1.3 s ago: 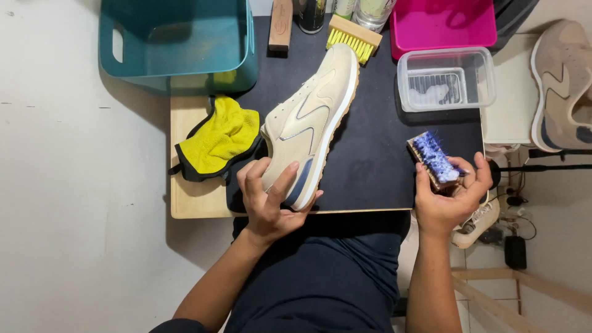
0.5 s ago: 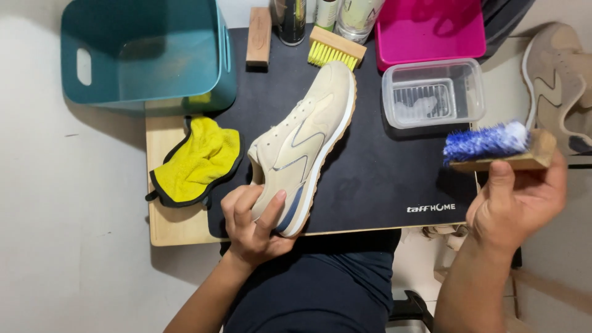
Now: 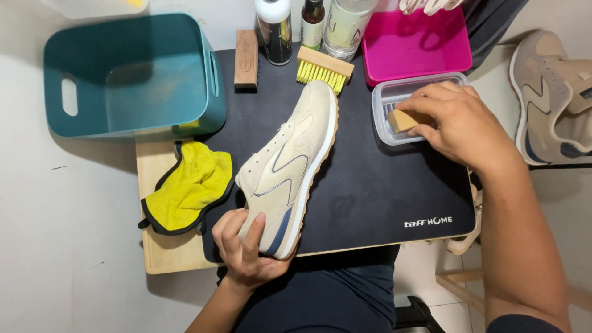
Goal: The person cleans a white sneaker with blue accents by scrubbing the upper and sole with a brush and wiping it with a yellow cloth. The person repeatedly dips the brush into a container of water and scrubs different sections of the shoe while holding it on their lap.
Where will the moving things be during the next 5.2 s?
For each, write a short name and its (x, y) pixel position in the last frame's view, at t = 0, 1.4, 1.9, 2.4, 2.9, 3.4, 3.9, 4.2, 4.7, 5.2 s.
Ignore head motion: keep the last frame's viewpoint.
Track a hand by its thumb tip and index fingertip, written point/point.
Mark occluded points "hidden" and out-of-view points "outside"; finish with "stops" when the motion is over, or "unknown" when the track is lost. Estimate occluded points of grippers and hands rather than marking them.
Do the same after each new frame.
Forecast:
white sneaker with blue accents: (290, 166) (292, 183) (294, 184) (293, 177) (288, 178) stops
wooden brush with blue bristles: (411, 119) (476, 92) (452, 95) (456, 98) (413, 151) (295, 282) (309, 217) (308, 211) (329, 175) (327, 190)
left hand: (296, 235)/(261, 217) (289, 248)/(246, 232) (293, 249)/(238, 238) (291, 255)/(234, 228) (286, 250)/(228, 227) (288, 239)/(224, 220) (273, 256)/(234, 222) (277, 256)/(234, 222) (283, 248)/(231, 219) (274, 253)/(230, 224)
right hand: (415, 131)/(401, 108) (528, 58)/(489, 64) (466, 82)/(452, 79) (480, 81)/(463, 88) (433, 143)/(403, 127) (287, 324)/(274, 293) (302, 242)/(300, 210) (300, 236)/(298, 209) (303, 208)/(307, 186) (307, 229)/(304, 206)

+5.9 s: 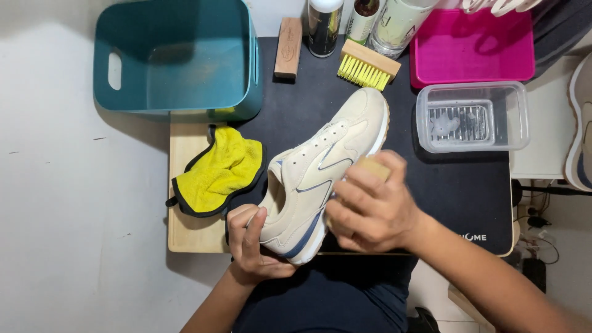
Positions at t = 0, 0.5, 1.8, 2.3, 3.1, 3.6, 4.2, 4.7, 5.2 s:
wooden brush with blue bristles: (359, 187) (358, 188) (364, 186) (391, 154) (337, 227) (342, 214) (327, 242) (335, 230) (348, 203)
left hand: (301, 258)/(261, 212) (301, 258)/(262, 215) (301, 262)/(263, 213) (299, 257)/(262, 210) (294, 250)/(259, 206) (299, 241)/(260, 203) (295, 264)/(263, 208) (299, 250)/(261, 207) (300, 239)/(259, 201)
right hand: (334, 225)/(334, 206) (339, 229)/(339, 211) (343, 219)/(345, 206) (357, 176)/(360, 174) (319, 269)/(317, 245) (315, 248)/(318, 225) (305, 285)/(306, 261) (309, 270)/(312, 248) (313, 239)/(318, 219)

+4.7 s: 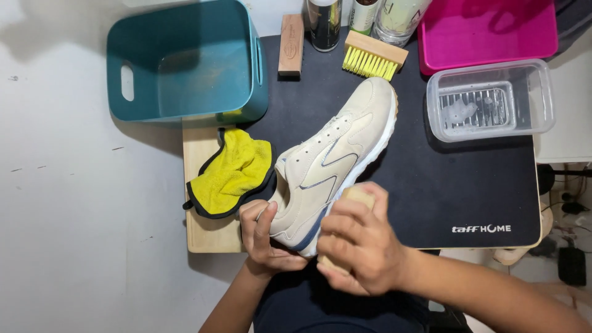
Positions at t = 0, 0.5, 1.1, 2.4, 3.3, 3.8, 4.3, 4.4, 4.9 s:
white sneaker with blue accents: (333, 164) (332, 163) (334, 163) (334, 172) (333, 175) (331, 174) (322, 174) stops
wooden brush with blue bristles: (345, 228) (357, 199) (349, 208) (364, 189) (340, 232) (357, 205) (395, 146) (354, 207) (405, 140)
left hand: (311, 248)/(271, 206) (312, 237)/(268, 201) (316, 237)/(272, 202) (315, 242)/(275, 211) (312, 242)/(273, 209) (322, 242)/(273, 207) stops
right hand: (320, 267)/(323, 246) (324, 237)/(328, 217) (325, 248)/(322, 238) (333, 229)/(337, 211) (314, 292)/(316, 267) (321, 250)/(329, 233) (344, 181)/(354, 165) (315, 252)/(321, 233) (349, 173)/(364, 157)

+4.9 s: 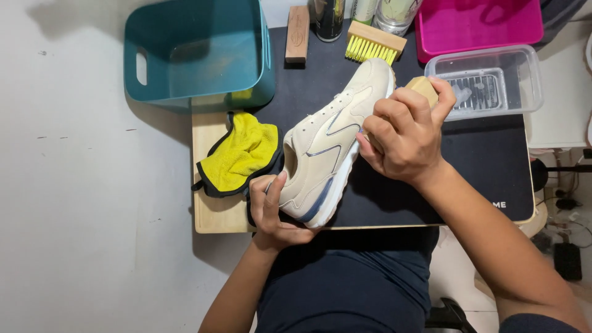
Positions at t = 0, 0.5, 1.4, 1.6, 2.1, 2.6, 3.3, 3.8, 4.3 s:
white sneaker with blue accents: (334, 142) (328, 139) (317, 149) (317, 149) (317, 149) (310, 145) (307, 143) (315, 134) (321, 132)
wooden brush with blue bristles: (407, 108) (460, 168) (465, 171) stops
yellow cloth with gray backing: (238, 154) (238, 154) (248, 152) (231, 168) (338, 259) (366, 79) (356, 97) (349, 154) (332, 210)
left hand: (326, 209)/(281, 173) (324, 207)/(269, 171) (243, 150)/(228, 131) (204, 159)/(205, 157) outside/(331, 317) (299, 183)/(285, 173) (298, 177)/(287, 181) (296, 181)/(288, 184) (301, 180)/(288, 180)
right hand: (356, 136)/(369, 124) (523, 159)/(503, 159) (417, 208)/(429, 203) (404, 223)/(415, 216) (356, 291)/(355, 258) (359, 101)/(366, 104) (336, 125)/(349, 130) (327, 188)/(337, 192) (320, 251)/(336, 248)

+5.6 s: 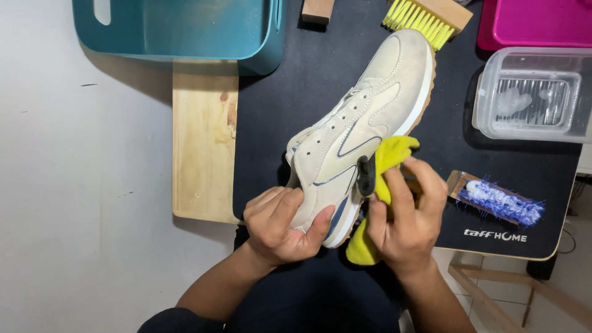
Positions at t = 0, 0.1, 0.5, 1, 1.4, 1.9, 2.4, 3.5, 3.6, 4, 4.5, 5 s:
white sneaker with blue accents: (356, 134) (359, 136) (373, 143) (367, 149) (351, 156) (309, 166) (308, 167) (324, 211) (325, 215) (329, 236) (293, 230) (266, 215)
yellow cloth with gray backing: (381, 190) (379, 190) (367, 201) (340, 236) (360, 241) (386, 227) (384, 229) (413, 218) (415, 218) (413, 223) (398, 224) (478, 197)
left hand: (330, 205)/(308, 204) (333, 206)/(308, 204) (347, 211)/(321, 211) (337, 208)/(312, 206) (311, 207)/(288, 198) (267, 205)/(227, 207) (271, 211)/(218, 210) (303, 284)/(306, 262) (302, 287)/(303, 269) (335, 323)/(333, 306) (283, 260)/(281, 249) (269, 239)/(279, 241)
right hand: (377, 192)/(384, 168) (379, 186)/(382, 165) (378, 217)/(365, 203) (316, 273)/(301, 264) (406, 256)/(382, 253) (437, 209)/(420, 212) (433, 208)/(415, 211) (452, 214)/(431, 176) (457, 218)/(427, 172) (457, 232)/(427, 182) (451, 223)/(423, 198) (538, 203)/(517, 188)

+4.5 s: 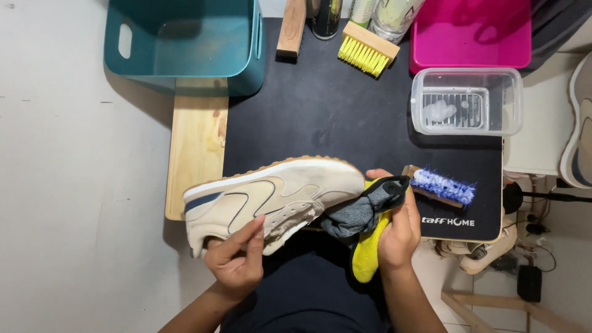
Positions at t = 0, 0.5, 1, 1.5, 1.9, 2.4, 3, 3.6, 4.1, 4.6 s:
white sneaker with blue accents: (268, 201) (249, 191) (234, 191) (234, 190) (263, 185) (292, 182) (298, 186) stops
wooden brush with blue bristles: (440, 187) (440, 187) (440, 187) (440, 187) (440, 187) (440, 187) (526, 149) (455, 87) (449, 92) (445, 107)
yellow cloth with gray backing: (368, 219) (423, 180) (311, 85) (227, 129) stops
left hand: (261, 231)/(259, 220) (249, 215)/(258, 213) (240, 215)/(248, 213) (240, 216)/(248, 211) (267, 210)/(260, 203) (296, 207)/(295, 200) (302, 208)/(304, 200) (304, 209)/(306, 206) (304, 208)/(305, 205) (310, 209)/(303, 203)
right hand: (394, 190)/(373, 175) (435, 151)/(423, 145) (207, 54)/(213, 35) (266, 155)/(255, 131) (452, 205)/(495, 192) (445, 204)/(486, 172) (518, 168)/(564, 136) (446, 99)/(450, 73) (437, 106)/(444, 75) (433, 122)/(436, 93)

